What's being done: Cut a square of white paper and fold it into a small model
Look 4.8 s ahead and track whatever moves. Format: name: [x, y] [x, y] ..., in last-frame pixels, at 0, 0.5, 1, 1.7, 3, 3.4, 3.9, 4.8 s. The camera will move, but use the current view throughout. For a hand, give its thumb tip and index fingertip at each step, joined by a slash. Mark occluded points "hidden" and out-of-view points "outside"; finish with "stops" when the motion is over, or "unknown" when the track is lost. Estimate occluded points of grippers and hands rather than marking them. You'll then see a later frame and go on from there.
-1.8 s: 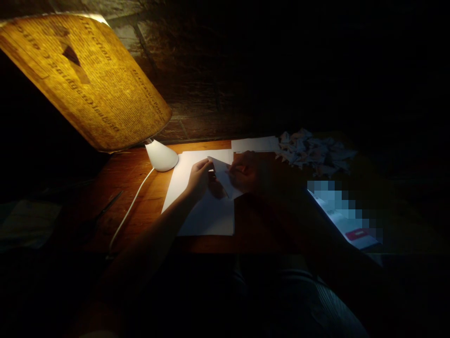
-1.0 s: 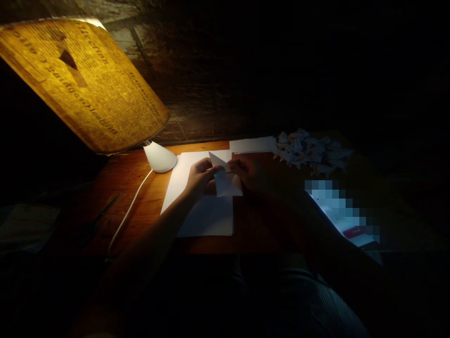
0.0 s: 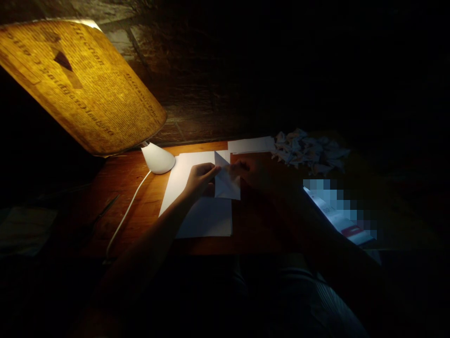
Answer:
folded white paper square: [226, 179] [233, 197] [233, 198] [232, 199] [229, 200] [228, 186] [225, 179] [226, 180]
left hand: [225, 167]/[216, 178] [234, 181]/[220, 191] [236, 182]/[219, 191] [234, 183]/[221, 190] [233, 185]/[224, 191] [227, 172]/[210, 184] [223, 166]/[212, 179] [222, 166]/[213, 178]

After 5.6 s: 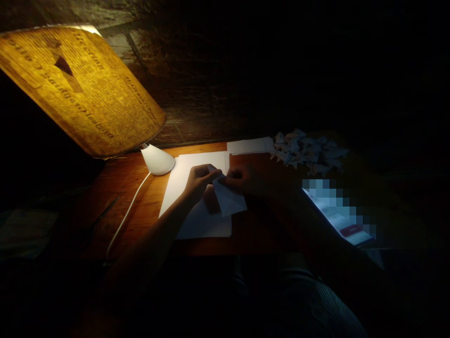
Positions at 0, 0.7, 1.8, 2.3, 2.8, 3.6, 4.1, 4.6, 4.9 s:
folded white paper square: [228, 195] [230, 195] [218, 185] [217, 185] [217, 183] [218, 183] [220, 177] [221, 180] [222, 188]
left hand: [223, 171]/[216, 178] [226, 174]/[219, 178] [202, 158]/[196, 169] [225, 173]/[219, 174] [213, 165]/[206, 169] [207, 159]/[199, 167] [197, 158]/[191, 163] [202, 162]/[198, 165] [205, 164]/[202, 166]
right hand: [216, 182]/[229, 185] [222, 178]/[229, 180] [219, 174]/[227, 180] [221, 175]/[227, 178] [219, 172]/[228, 177] [221, 173]/[229, 177] [224, 170]/[233, 174] [225, 169]/[234, 173] [220, 175]/[225, 179]

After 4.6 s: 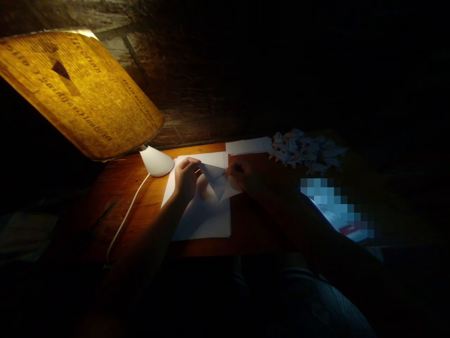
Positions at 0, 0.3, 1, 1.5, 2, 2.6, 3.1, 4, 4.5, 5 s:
folded white paper square: [219, 180] [221, 189] [231, 198] [215, 186] [216, 178] [215, 182] [218, 189] [222, 190] [224, 193] [222, 188]
left hand: [200, 163]/[196, 166] [204, 165]/[201, 167] [223, 174]/[216, 177] [202, 163]/[195, 169] [195, 155]/[206, 157] [211, 159]/[214, 167] [224, 173]/[221, 169] [224, 172]/[228, 166] [228, 178]/[220, 177] [218, 171]/[215, 173]
right hand: [224, 170]/[233, 174] [219, 176]/[224, 180] [218, 177]/[225, 182] [219, 178]/[225, 182] [220, 170]/[226, 177] [212, 180]/[223, 176] [220, 171]/[228, 173] [230, 165]/[228, 165] [226, 161]/[230, 169] [215, 175]/[221, 176]

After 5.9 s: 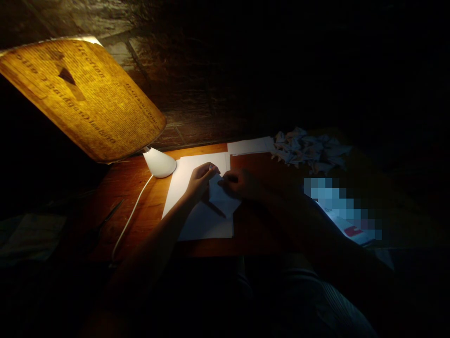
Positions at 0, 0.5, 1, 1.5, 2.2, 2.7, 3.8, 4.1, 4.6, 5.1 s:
folded white paper square: [224, 195] [224, 195] [223, 193] [223, 191] [222, 191] [223, 190] [223, 191] [223, 188] [223, 183] [224, 192]
left hand: [220, 167]/[216, 175] [225, 170]/[213, 180] [218, 165]/[212, 178] [214, 163]/[212, 176] [211, 161]/[206, 176] [215, 163]/[205, 177] [220, 165]/[209, 179] [221, 166]/[207, 181] [220, 165]/[208, 181] [226, 172]/[213, 186]
right hand: [213, 183]/[223, 187] [214, 179]/[224, 185] [216, 177]/[222, 184] [218, 181]/[223, 185] [219, 179]/[221, 186] [220, 177]/[223, 184] [215, 177]/[224, 183] [215, 176]/[223, 182] [217, 172]/[228, 179] [218, 171]/[227, 176]

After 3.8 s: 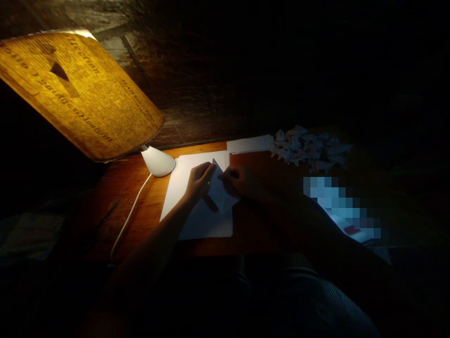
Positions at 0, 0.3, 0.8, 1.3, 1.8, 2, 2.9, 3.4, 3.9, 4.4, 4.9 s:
folded white paper square: [222, 190] [223, 187] [222, 182] [224, 191] [222, 195] [223, 195] [230, 189] [234, 183] [233, 185] [231, 189] [227, 198]
left hand: [220, 164]/[208, 178] [220, 164]/[207, 179] [219, 164]/[207, 180] [226, 171]/[212, 185] [230, 174]/[215, 186] [230, 175]/[214, 186] [227, 175]/[213, 186] [229, 176]/[221, 182] [226, 177]/[216, 180] [224, 178]/[213, 181] [230, 175]/[220, 177]
right hand: [214, 176]/[223, 182] [214, 175]/[223, 180] [216, 170]/[228, 178] [218, 170]/[226, 175] [221, 166]/[230, 174] [219, 168]/[230, 176] [229, 156]/[239, 167] [222, 171]/[232, 173] [225, 163]/[237, 170] [234, 159]/[240, 165] [221, 167]/[231, 175]

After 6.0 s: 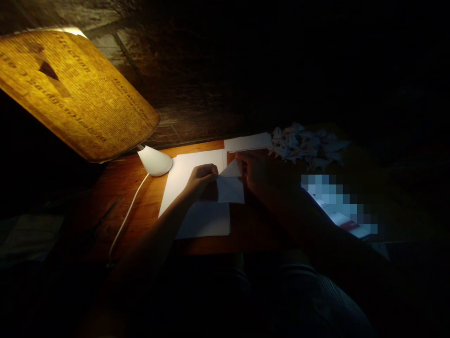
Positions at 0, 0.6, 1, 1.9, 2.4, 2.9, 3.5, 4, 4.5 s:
folded white paper square: [231, 184] [227, 173] [224, 166] [220, 178] [219, 179] [219, 182] [222, 186] [223, 190] [219, 175]
left hand: [220, 177]/[214, 179] [215, 170]/[208, 174] [212, 167]/[210, 166] [211, 170]/[209, 169] [210, 166]/[209, 168] unknown
right hand: [234, 154]/[241, 161] [228, 149]/[230, 162] [226, 163]/[229, 165] [218, 174]/[222, 176] [220, 170]/[221, 166] [218, 170]/[219, 171] [215, 171]/[223, 175] [213, 174]/[220, 178] [221, 162]/[225, 171]

